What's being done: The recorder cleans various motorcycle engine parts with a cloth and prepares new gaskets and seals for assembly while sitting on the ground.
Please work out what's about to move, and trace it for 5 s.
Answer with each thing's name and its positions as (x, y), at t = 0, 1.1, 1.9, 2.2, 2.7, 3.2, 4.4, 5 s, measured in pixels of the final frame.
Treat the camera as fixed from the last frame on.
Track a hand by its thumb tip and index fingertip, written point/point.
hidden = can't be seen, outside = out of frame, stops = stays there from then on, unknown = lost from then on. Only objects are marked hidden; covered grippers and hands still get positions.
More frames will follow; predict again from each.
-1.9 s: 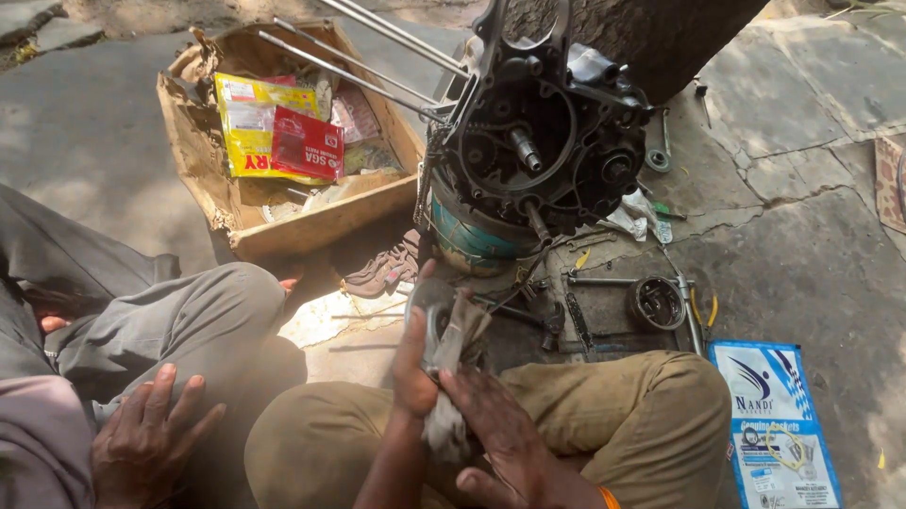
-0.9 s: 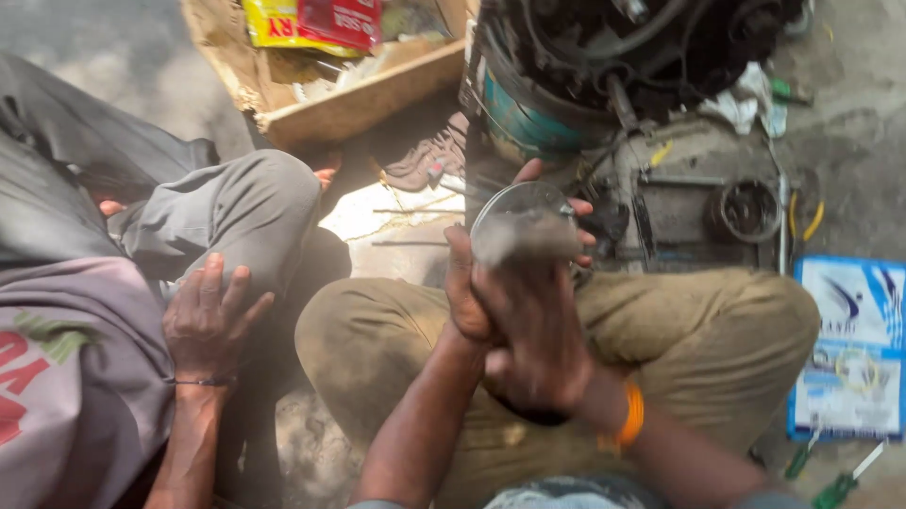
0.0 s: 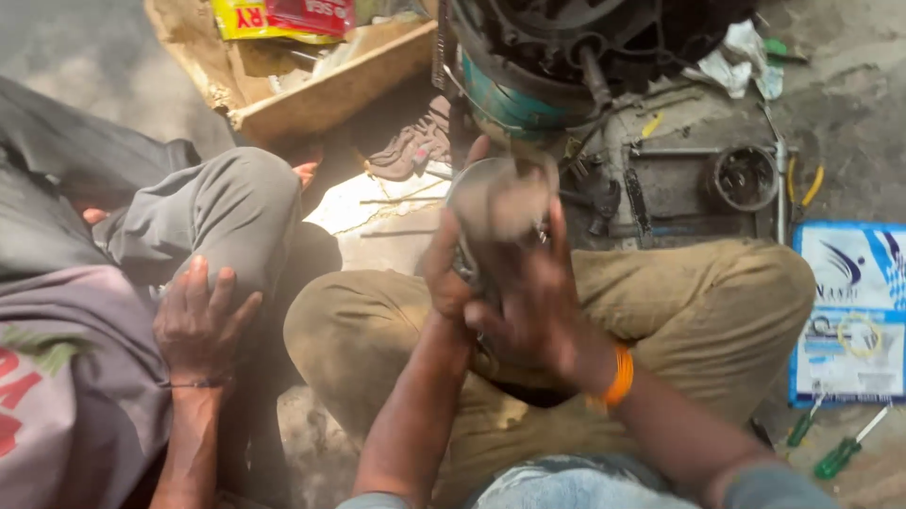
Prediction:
round silver metal cover plate: (495, 215) (466, 224) (458, 218) (458, 227) (470, 231) (516, 240) (501, 230) (487, 235)
grey cleaning rag: (512, 219) (513, 203) (552, 220) (494, 156) (501, 217) (553, 263) (504, 207) (495, 294)
left hand: (423, 215)/(486, 154) (446, 235)/(466, 151) (411, 230)/(418, 140) (425, 234)/(415, 167) (423, 209)/(421, 183) (507, 251)/(540, 176) (485, 235)/(494, 171) (428, 227)/(480, 161)
right hand: (453, 310)/(467, 214) (506, 279)/(512, 232) (591, 255)/(532, 237) (505, 192)/(473, 156) (513, 260)/(515, 222) (580, 196)/(550, 213) (502, 224)/(505, 203) (493, 307)/(499, 290)

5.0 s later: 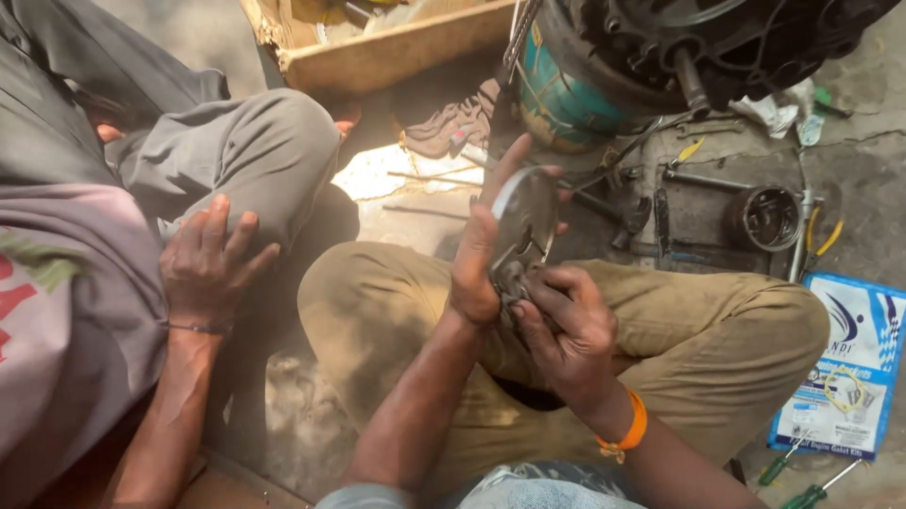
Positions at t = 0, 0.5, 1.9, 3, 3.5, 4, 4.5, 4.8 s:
round silver metal cover plate: (521, 226) (514, 228) (525, 241) (513, 228) (515, 231) (502, 229) (514, 236) (487, 213)
grey cleaning rag: (521, 287) (510, 299) (598, 254) (543, 270) (545, 293) (532, 300) (593, 256) (505, 256)
left hand: (467, 212)/(518, 150) (462, 218)/(509, 151) (459, 229)/(526, 156) (485, 227)/(508, 149) (490, 211)/(522, 154) (473, 191)/(513, 156) (475, 198)/(530, 163) (435, 200)/(476, 148)
right hand: (517, 300)/(526, 283) (510, 304)/(516, 276) (636, 215)/(638, 192) (544, 247)/(540, 209) (538, 273)/(527, 257) (545, 279)/(522, 265) (619, 215)/(610, 196) (499, 308)/(489, 286)

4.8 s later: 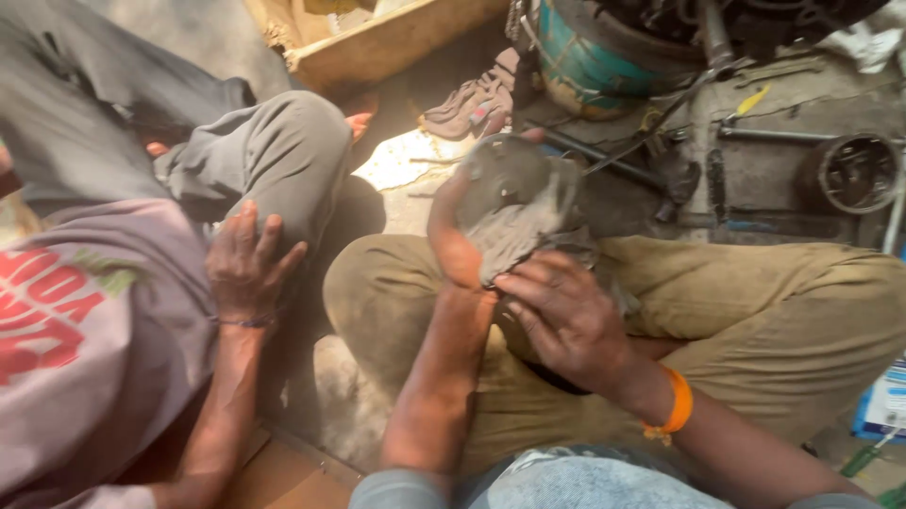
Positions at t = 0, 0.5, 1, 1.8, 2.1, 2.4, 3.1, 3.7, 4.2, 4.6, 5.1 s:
round silver metal cover plate: (507, 187) (533, 203) (537, 209) (532, 211) (557, 247) (569, 246) (586, 275) (569, 267) (515, 208) (515, 188) (542, 253)
grey cleaning rag: (527, 233) (537, 267) (526, 271) (561, 253) (604, 238) (636, 238) (636, 266) (630, 272) (597, 235) (539, 267) (594, 274)
left hand: (450, 176)/(492, 117) (464, 169)/(538, 130) (456, 181)/(542, 134) (502, 183)/(507, 150) (567, 222)/(561, 231) (563, 207)/(568, 212) (594, 245)/(588, 246) (572, 241)/(568, 241) (467, 161)/(504, 148) (472, 162)/(516, 156) (562, 228)/(556, 223)
right hand: (522, 288)/(509, 265) (511, 288)/(530, 259) (514, 268)/(528, 251) (556, 235)/(563, 208) (596, 179)/(590, 170) (672, 206)/(644, 206) (652, 248)/(652, 232) (657, 250)/(641, 242) (620, 173)/(612, 174) (529, 239)/(552, 229) (572, 227)/(560, 235)

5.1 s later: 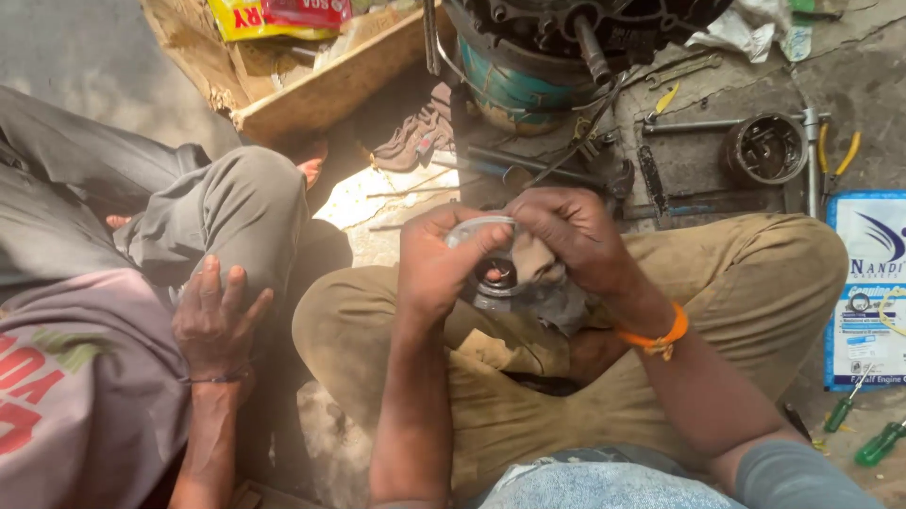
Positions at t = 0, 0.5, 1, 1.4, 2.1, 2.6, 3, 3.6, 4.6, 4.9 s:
round silver metal cover plate: (495, 264) (482, 206) (506, 248) (486, 223) (455, 204) (447, 207) (454, 211) (515, 269) (468, 275) (466, 275)
grey cleaning rag: (542, 276) (521, 273) (536, 233) (530, 283) (540, 253) (540, 226) (532, 251) (594, 240) (507, 251) (510, 247)
left hand: (509, 239)/(504, 234) (418, 190)/(444, 170) (497, 213)/(504, 206) (454, 200)/(468, 198) (408, 189)/(442, 169) (401, 188)/(429, 155) (396, 192)/(423, 156) (494, 233)/(491, 202) (406, 210)/(423, 250) (403, 217)/(417, 256)
right hand: (513, 236)/(506, 245) (536, 220)/(545, 200) (533, 175)/(534, 188) (533, 269)/(518, 272) (466, 263)/(465, 231) (607, 162)/(571, 151) (541, 247)/(529, 233) (611, 205)/(613, 208) (507, 303)/(511, 282) (501, 301)/(510, 281)

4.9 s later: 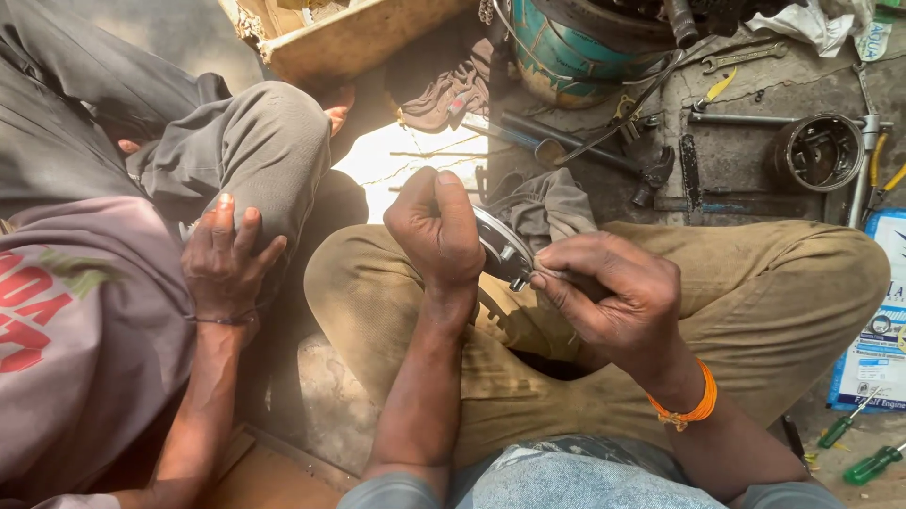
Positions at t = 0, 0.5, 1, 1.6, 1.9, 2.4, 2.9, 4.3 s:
round silver metal cover plate: (501, 245) (515, 252) (516, 259) (507, 250) (499, 247) (498, 229) hidden (491, 189)
grey cleaning rag: (555, 219) (551, 216) (548, 228) (536, 227) (535, 232) (518, 202) (527, 273) (536, 290)
left hand: (444, 173)/(451, 217) (477, 192)/(460, 222) (461, 193)/(461, 227) (457, 186)/(466, 225) (452, 183)/(471, 217) (462, 182)/(470, 216) (476, 185)/(476, 218) (509, 171)/(476, 147)
right hand: (536, 276)/(550, 256) (542, 257)/(553, 240) (553, 284)/(559, 273) (536, 279)/(547, 267) (536, 301)/(544, 292) (500, 246)/(507, 231) (510, 228)/(523, 217) (513, 216)/(516, 202)

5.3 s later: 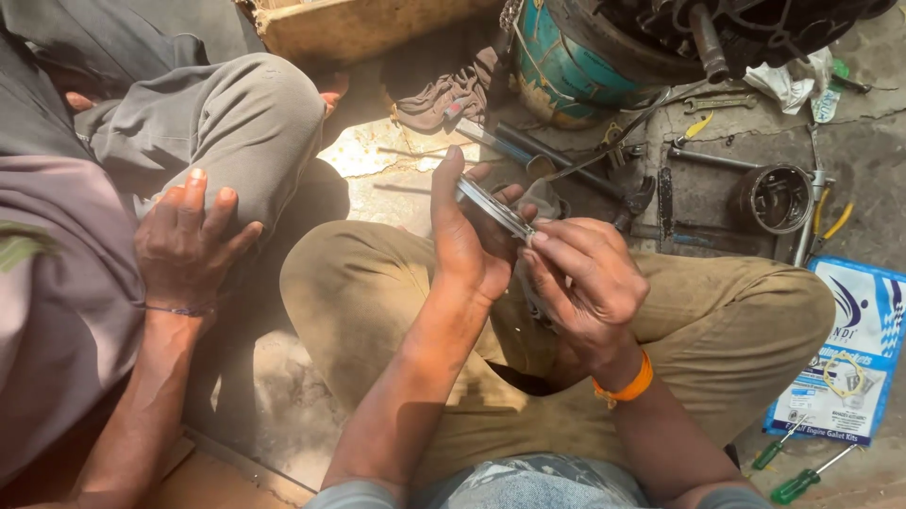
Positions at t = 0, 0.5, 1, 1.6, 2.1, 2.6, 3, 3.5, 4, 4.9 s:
round silver metal cover plate: (494, 211) (499, 200) (497, 215) (503, 201) (507, 187) (490, 191) (497, 210) (461, 199) (474, 198) (541, 175)
grey cleaning rag: (535, 283) (532, 295) (537, 289) (535, 278) (543, 278) (535, 284) (531, 270) (535, 263) (540, 287) (530, 223)
left hand: (451, 157)/(488, 166) (520, 175)/(497, 152) (428, 152)/(488, 150) (502, 168)/(483, 158) (536, 189)/(469, 143) (510, 181)/(476, 158) (467, 162)/(516, 175) (397, 159)/(471, 170) (408, 164)/(492, 171) (469, 149)/(563, 138)
right hand: (529, 247)/(544, 232) (518, 238)/(527, 224) (543, 258)/(543, 239) (531, 240)/(547, 217) (546, 231)/(567, 222) (521, 232)/(534, 213) (523, 246)/(537, 232) (544, 227)/(549, 214) (514, 243)/(519, 228) (513, 236)/(501, 206)

